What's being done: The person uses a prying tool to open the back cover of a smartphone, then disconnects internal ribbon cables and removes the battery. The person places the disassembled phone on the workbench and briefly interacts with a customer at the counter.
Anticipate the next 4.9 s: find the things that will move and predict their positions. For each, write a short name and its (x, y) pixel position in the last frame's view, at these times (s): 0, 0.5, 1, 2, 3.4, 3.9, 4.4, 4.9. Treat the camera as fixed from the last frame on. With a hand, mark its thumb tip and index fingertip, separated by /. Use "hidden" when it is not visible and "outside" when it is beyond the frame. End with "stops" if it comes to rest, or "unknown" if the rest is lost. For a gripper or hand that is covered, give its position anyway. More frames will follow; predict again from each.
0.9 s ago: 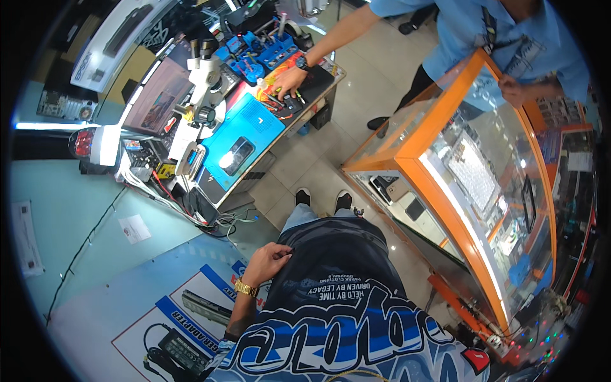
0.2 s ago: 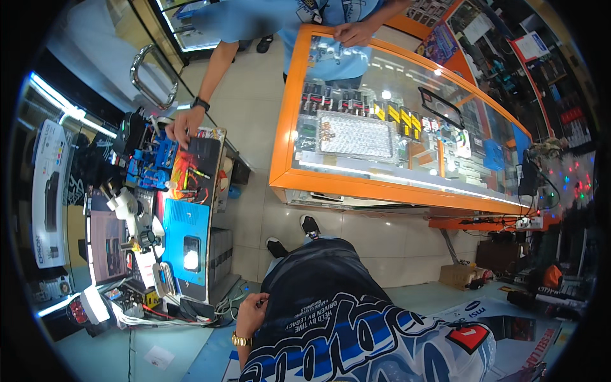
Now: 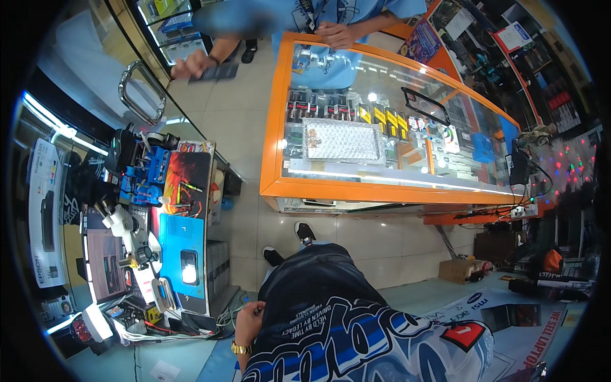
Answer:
black waist bag: hidden hidden hidden hidden (391, 325) (449, 319) (529, 258) (529, 192)
left hand: (264, 310)/(263, 304) (260, 307)/(258, 302) (259, 308)/(256, 304) (252, 308)/(249, 303) (397, 362)/(406, 347) (579, 251)/(581, 220) (500, 213)/(499, 215) (517, 195)/(512, 191)

